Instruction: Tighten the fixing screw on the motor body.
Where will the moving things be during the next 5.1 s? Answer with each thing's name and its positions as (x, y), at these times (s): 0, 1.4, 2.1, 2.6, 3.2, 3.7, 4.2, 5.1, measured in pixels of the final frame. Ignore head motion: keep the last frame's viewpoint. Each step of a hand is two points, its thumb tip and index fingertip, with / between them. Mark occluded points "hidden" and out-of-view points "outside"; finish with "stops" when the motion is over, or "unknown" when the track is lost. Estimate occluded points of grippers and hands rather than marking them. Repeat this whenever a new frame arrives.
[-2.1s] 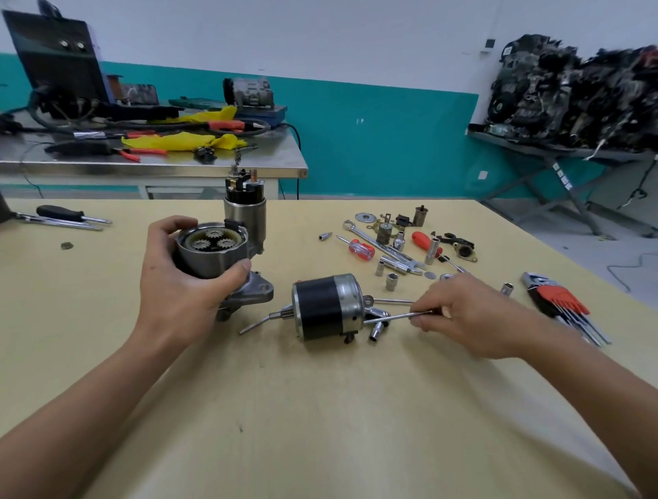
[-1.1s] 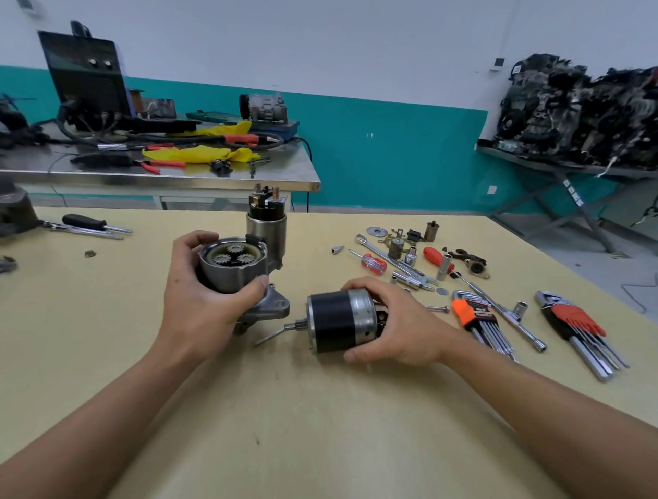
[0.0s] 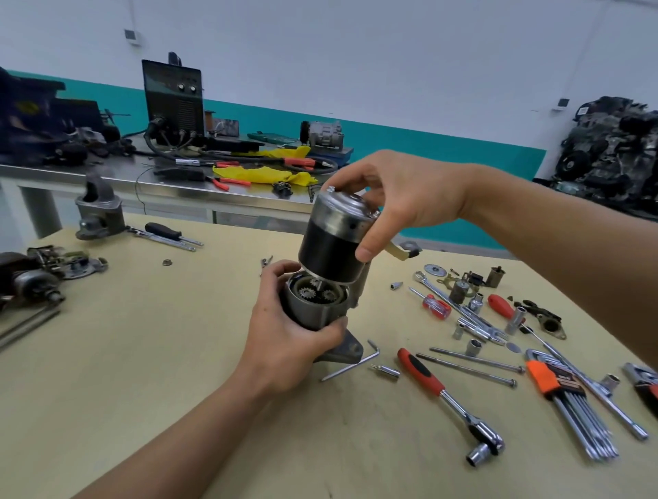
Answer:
starter gear housing with solenoid: (324, 314) (327, 320) (328, 330) (323, 326) (324, 322) (328, 330) (326, 327) (334, 334)
black cylindrical motor body: (336, 237) (316, 271) (316, 263) (317, 258) (311, 260) (317, 264) (312, 262) (327, 267)
left hand: (343, 326)/(308, 267) (349, 318)/(315, 265) (341, 319)/(323, 268) (338, 323)/(328, 275) (333, 322)/(328, 279) (341, 317)/(329, 270) (338, 319)/(330, 277) (347, 326)/(337, 282)
right hand: (358, 253)/(321, 204) (276, 271)/(284, 244) (315, 295)/(297, 226) (312, 273)/(299, 217) (315, 276)/(290, 226) (326, 287)/(289, 221) (315, 283)/(287, 225) (440, 247)/(452, 266)

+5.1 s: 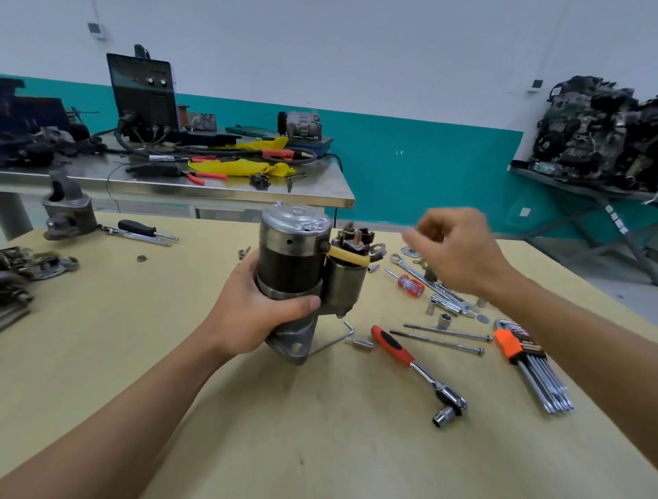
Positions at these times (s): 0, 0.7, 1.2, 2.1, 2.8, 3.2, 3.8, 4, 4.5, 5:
starter gear housing with solenoid: (303, 314) (316, 327) (303, 347) (308, 343) (314, 330) (308, 322) (311, 326) (312, 328) (312, 335) (302, 364)
black cylindrical motor body: (293, 250) (323, 269) (336, 290) (334, 280) (335, 271) (332, 266) (335, 268) (335, 269) (337, 273) (338, 295)
long steel bolt: (436, 342) (435, 241) (442, 261) (436, 257) (383, 262) (380, 255) (383, 259) (385, 262) (386, 272) hidden
left hand: (315, 305)/(305, 264) (338, 324)/(329, 265) (338, 343)/(335, 282) (334, 338)/(335, 281) (342, 297)/(328, 266) (338, 286)/(327, 270) (341, 292)/(326, 272) (340, 293)/(325, 275) (343, 302)/(326, 275) (342, 338)/(329, 278)
right hand: (404, 225)/(415, 242) (432, 254)/(437, 266) (435, 256)/(433, 263) (425, 251)/(430, 260) (377, 203)/(355, 202) (383, 243)/(382, 241) (377, 245)/(398, 265) (374, 240)/(404, 263) (374, 257)/(401, 278) (377, 282)/(437, 326)

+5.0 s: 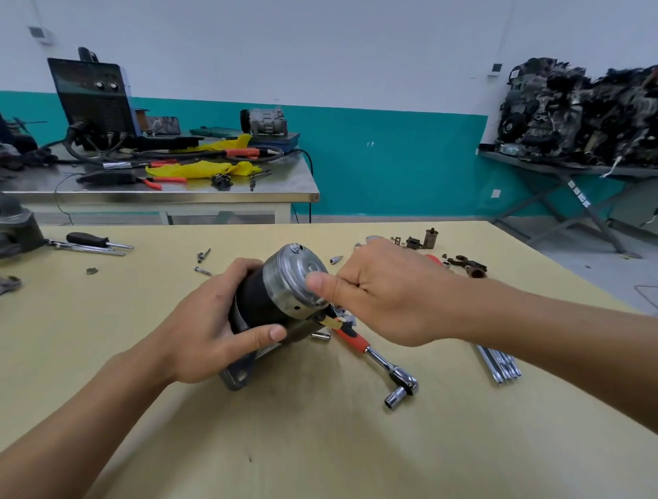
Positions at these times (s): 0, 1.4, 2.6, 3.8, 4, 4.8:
long steel bolt: (403, 314) (403, 314) (403, 314) (355, 243) (350, 234) (324, 240)
left hand: (281, 330)/(273, 272) (291, 337)/(273, 277) (290, 336)/(273, 277) (288, 340)/(273, 280) stops
right hand: (305, 270)/(368, 309) (329, 305)/(345, 317) (385, 282)/(403, 300) (369, 236)/(375, 246) (353, 228)/(360, 238) (318, 148)/(274, 190)

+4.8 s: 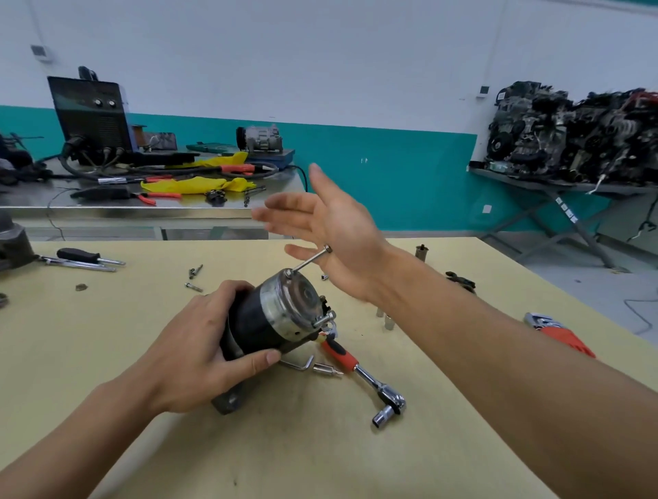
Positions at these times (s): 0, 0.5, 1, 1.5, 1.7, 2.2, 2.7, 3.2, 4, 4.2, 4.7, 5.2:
starter gear housing with solenoid: (231, 386) (233, 374) (220, 294) stops
black cylindrical motor body: (276, 312) (287, 323) (294, 341) (298, 342) (297, 342) (297, 341) (297, 341) (296, 341) (296, 339) (295, 340) (294, 338) (299, 342)
long steel bolt: (325, 319) (343, 338) (348, 367) (351, 367) (350, 366) (350, 366) (350, 365) (351, 365) (348, 362) (349, 362) (347, 361) (349, 367)
long steel bolt: (311, 259) (330, 278) (339, 307) (338, 310) (343, 309) (340, 309) (342, 308) (337, 309) (336, 306) (334, 307) (335, 305) (340, 312)
left hand: (278, 361)/(260, 299) (299, 370)/(274, 312) (300, 383)/(277, 319) (303, 380)/(277, 321) (303, 385)/(277, 323) (303, 383)/(278, 322) (303, 383)/(277, 323) (301, 381)/(274, 323) (300, 379)/(275, 321) (299, 379)/(273, 320) (299, 378)/(273, 319) (301, 380)/(275, 325)
right hand: (306, 172)/(263, 211) (336, 274)/(341, 277) (339, 287)/(372, 327) (342, 296)/(353, 332) (348, 289)/(353, 341) (347, 295)/(355, 320) (347, 279)/(360, 333) (343, 294)/(351, 320) (339, 284)/(355, 330) (340, 297)/(343, 320) (334, 281)/(355, 324) (340, 286)/(366, 335)

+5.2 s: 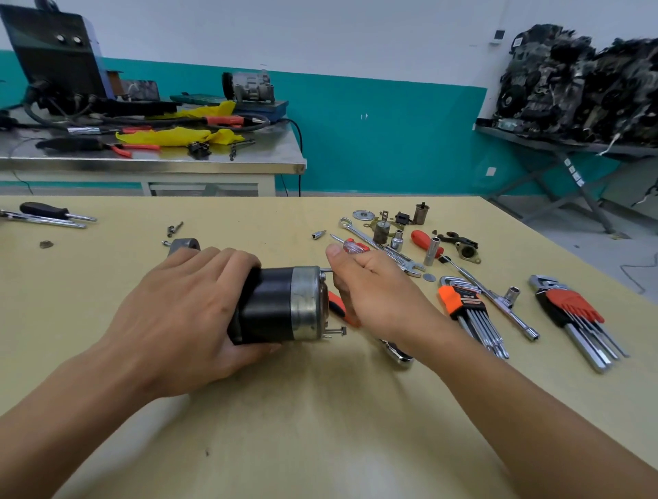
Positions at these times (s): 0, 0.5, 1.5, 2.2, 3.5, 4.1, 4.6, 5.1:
starter gear housing with solenoid: (185, 247) (192, 252) (183, 277) (183, 277) (191, 298) (187, 296) stops
black cylindrical motor body: (280, 305) (284, 314) (317, 320) (317, 320) (317, 333) stops
long steel bolt: (327, 271) (330, 287) (338, 281) (338, 281) hidden hidden hidden hidden
red-handled ratchet wrench: (344, 312) (344, 312) (386, 273) (374, 240) (376, 249) (407, 279) (397, 290) (393, 242)
left hand: (281, 345)/(252, 285) (283, 350)/(253, 295) (382, 309)/(367, 248) (356, 244)/(373, 208) (296, 360)/(334, 278) (304, 355)/(336, 283) (312, 357)/(334, 290) (314, 349)/(333, 289)
right hand: (328, 242)/(356, 297) (330, 274)/(343, 307) (403, 253)/(400, 264) (384, 280)/(378, 277) (363, 248)/(360, 276) (361, 292)/(351, 274) (358, 300)/(350, 281) (348, 285)/(347, 281)

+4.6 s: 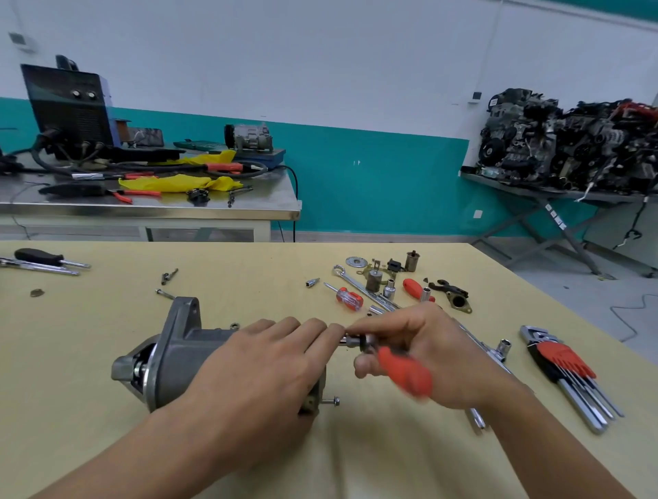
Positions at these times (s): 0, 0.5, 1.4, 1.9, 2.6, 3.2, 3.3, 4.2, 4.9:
red-handled ratchet wrench: (389, 360) (384, 310) (368, 286) (372, 298) (351, 281) (382, 353) (372, 287) (365, 391) (346, 289)
left hand: (304, 420)/(327, 347) (306, 412)/(326, 346) (305, 417)/(320, 349) (314, 412)/(328, 338) (303, 423)/(316, 343) (300, 425)/(319, 344) (302, 422)/(316, 349) (303, 416)/(319, 343) (307, 411)/(315, 346)
right hand: (351, 360)/(343, 342) (342, 345)/(341, 340) (341, 326)/(338, 338) (339, 328)/(334, 333) (340, 315)/(344, 347) (342, 348)/(334, 338) (338, 332)/(340, 347) (342, 361)/(334, 338) (338, 313)/(337, 350)

